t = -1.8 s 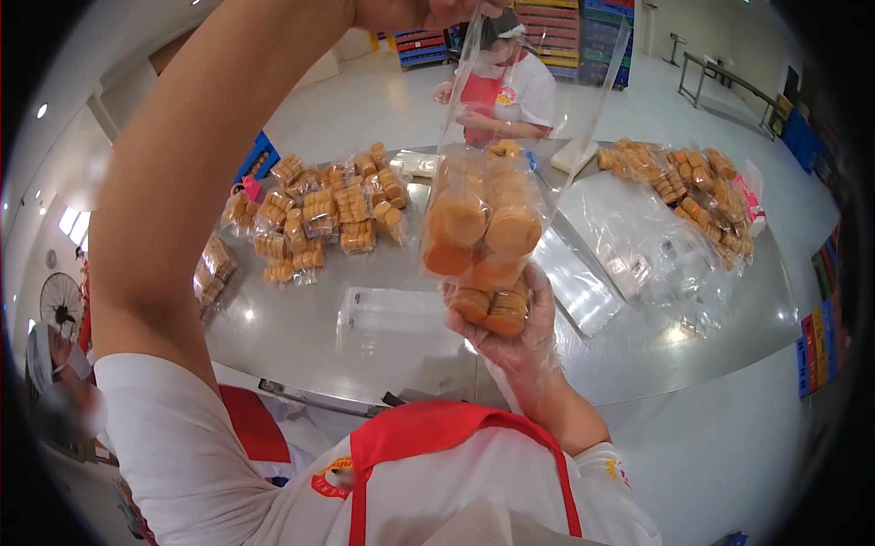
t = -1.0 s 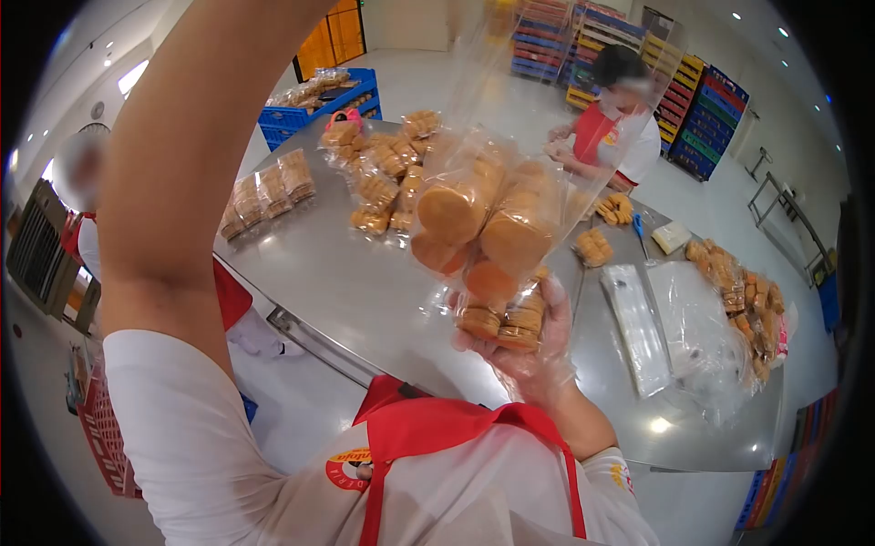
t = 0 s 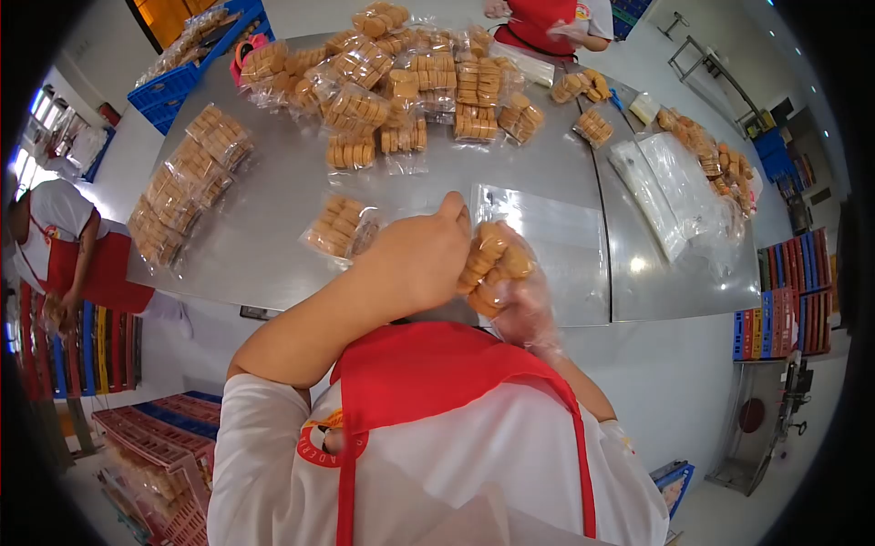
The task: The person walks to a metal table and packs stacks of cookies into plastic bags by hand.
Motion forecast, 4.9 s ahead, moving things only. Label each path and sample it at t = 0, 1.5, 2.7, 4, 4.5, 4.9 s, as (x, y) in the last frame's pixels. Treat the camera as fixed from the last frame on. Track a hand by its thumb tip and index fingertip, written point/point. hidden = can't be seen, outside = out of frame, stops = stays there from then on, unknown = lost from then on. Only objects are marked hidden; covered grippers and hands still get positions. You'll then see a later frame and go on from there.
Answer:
large clear bag containing cookie packs: (358, 232) (315, 203) stops
small pack of round cookies: (492, 268) (332, 219) stops
small pack of round cookies: (353, 109) (353, 109) (389, 88) (362, 310) stops
left hand: (442, 263)/(456, 225) (372, 334)/(370, 291) (382, 102)/(387, 68) (324, 268)/(322, 270) (336, 277)/(337, 276) (322, 279)/(320, 280)
right hand: (501, 284)/(487, 229) (327, 249)/(302, 218) (494, 210)/(491, 187) (355, 254)/(356, 257) (353, 274)/(353, 276) (349, 265)/(342, 274)

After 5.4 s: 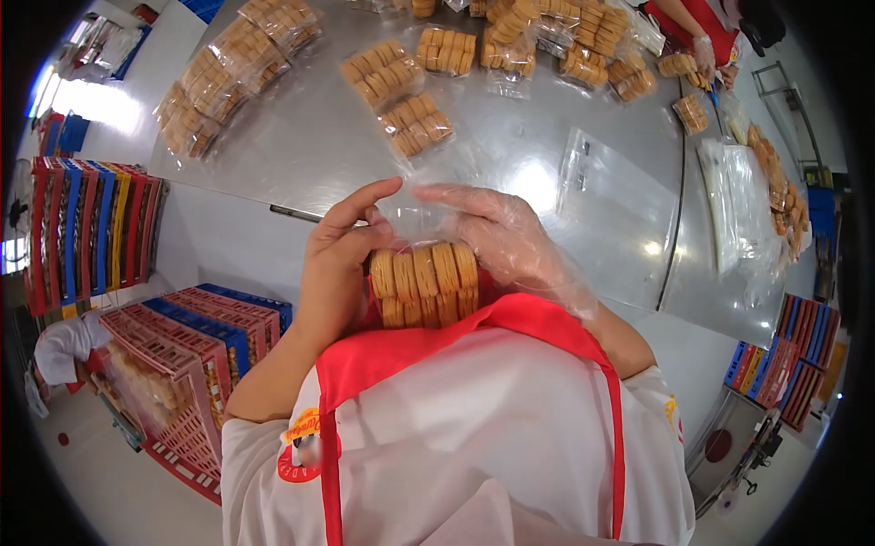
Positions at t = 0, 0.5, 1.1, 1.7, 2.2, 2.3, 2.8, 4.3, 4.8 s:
large clear bag containing cookie packs: (403, 106) (403, 106) (403, 106) (403, 101) (432, 111) (443, 119) (455, 146) (380, 119) (143, 103)
small pack of round cookies: (416, 124) (416, 124) (416, 124) (419, 124) (459, 126) (473, 135) (484, 161) (339, 127) (99, 130)
small pack of round cookies: (425, 283) (418, 294) (451, 200) (510, 245) (547, 198) (553, 193) hidden (335, 170) (97, 153)
left hand: (383, 234)/(394, 190) (412, 302)/(403, 263) (424, 188)/(451, 193) (442, 195)/(458, 165) (476, 192)/(513, 144) (503, 198)/(534, 152) (525, 232)/(533, 195) (354, 126)/(336, 109) (109, 126)/(116, 112)
right hand: (452, 225)/(423, 216) (442, 283)/(425, 259) (505, 203)/(471, 137) (517, 244)/(491, 224) (528, 186)/(509, 165) (528, 178)/(505, 159) (538, 196)/(515, 180) (389, 137)/(388, 106) (129, 102)/(147, 89)

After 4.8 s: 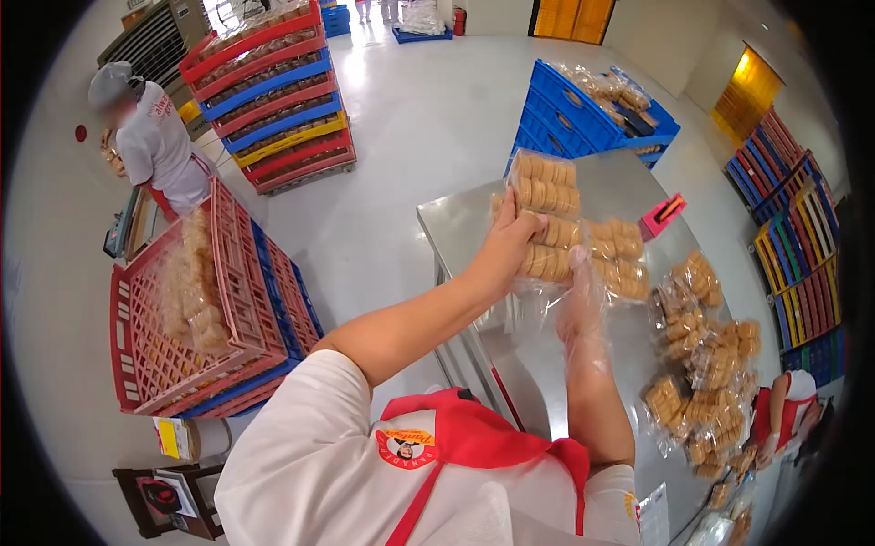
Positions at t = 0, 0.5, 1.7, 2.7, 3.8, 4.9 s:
large clear bag containing cookie packs: (544, 222) (526, 242) stops
small pack of round cookies: (550, 229) (540, 195) hidden hidden hidden hidden
small pack of round cookies: (545, 263) (534, 219) hidden hidden hidden hidden
large clear plastic bag: (654, 516) (654, 516) (654, 516) (654, 528) outside outside
left hand: (540, 222)/(527, 192) (502, 216)/(516, 179) outside (643, 506)/(649, 502) outside outside
right hand: (579, 250)/(569, 232) (605, 341)/(593, 336) outside/(640, 543) outside outside outside

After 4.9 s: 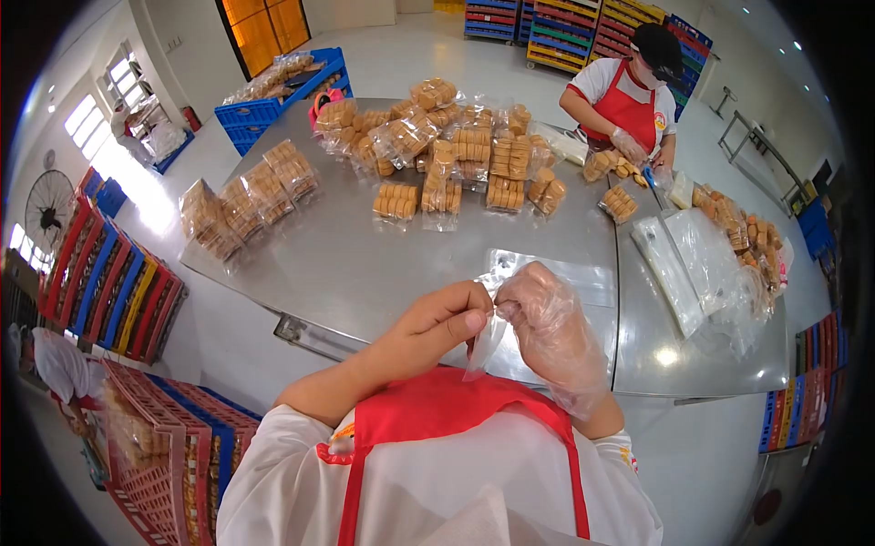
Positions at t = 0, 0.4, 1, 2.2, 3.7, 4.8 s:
large clear plastic bag: (513, 328) (516, 326) (525, 319) (503, 308) (511, 289) (522, 316)
left hand: (479, 315)/(479, 332) (485, 316)/(486, 331) (495, 308)/(495, 320) (465, 292)/(481, 283) (504, 272)/(518, 240) (443, 257)/(440, 242)
right hand: (508, 305)/(509, 304) (513, 296)/(514, 297) (517, 288)/(519, 289) (491, 283)/(500, 291) (456, 251)/(454, 216) (479, 337)/(481, 263)

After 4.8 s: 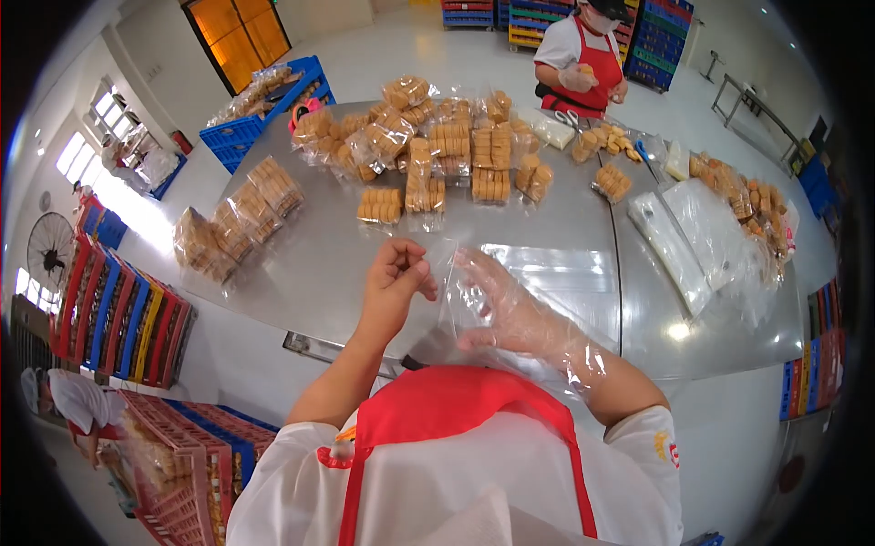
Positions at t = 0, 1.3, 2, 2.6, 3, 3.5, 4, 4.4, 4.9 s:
large clear plastic bag: (513, 314) (364, 248) (369, 230) stops
small pack of round cookies: (380, 205) (380, 205) (386, 189) (338, 317) (373, 332) (377, 332) (369, 328) stops
left hand: (420, 264)/(416, 249) (305, 210)/(296, 198) (367, 193)/(373, 179) (327, 281)/(341, 299) (362, 301)/(367, 306) (365, 295)/(363, 297) (356, 295)/(363, 303) (355, 294)/(352, 300) (354, 302)/(357, 300)
right hand: (461, 344)/(456, 268) (378, 272)/(377, 280) (339, 287)/(341, 293) (337, 305)/(352, 277) (375, 293)/(375, 300) (386, 291)/(387, 301) (378, 294)/(381, 302) (374, 296)/(376, 304) (375, 299)/(372, 302)

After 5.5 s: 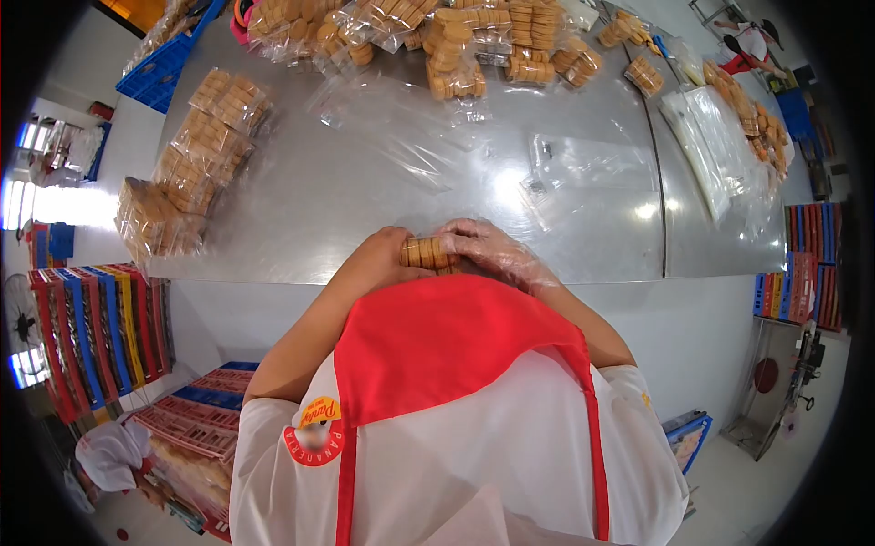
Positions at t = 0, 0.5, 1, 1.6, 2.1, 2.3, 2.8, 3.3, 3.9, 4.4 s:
large clear plastic bag: (399, 134) (399, 134) (399, 121) (427, 127) (470, 140) (500, 133) (410, 120) (391, 161) (389, 160) (412, 160)
small pack of round cookies: (427, 254) (510, 217) (612, 222) (603, 189) (505, 134) (493, 75) (361, 101) (368, 146) (353, 130) (361, 115)
left hand: (431, 278)/(412, 243) (470, 191)/(475, 198) (498, 158)/(495, 136) (473, 158)/(507, 106) (544, 260)/(574, 214) (561, 307)/(608, 273) (294, 53)/(335, 29) (404, 210)/(412, 206) (398, 204)/(404, 208) (460, 85)/(474, 76)
right hand: (445, 242)/(435, 242) (552, 220)/(498, 144) (624, 204)/(588, 159) (562, 206)/(567, 139) (504, 143)/(474, 114) (496, 82)/(480, 50) (365, 132)/(353, 38) (376, 170)/(345, 146) (360, 152)/(333, 127) (526, 234)/(517, 228)

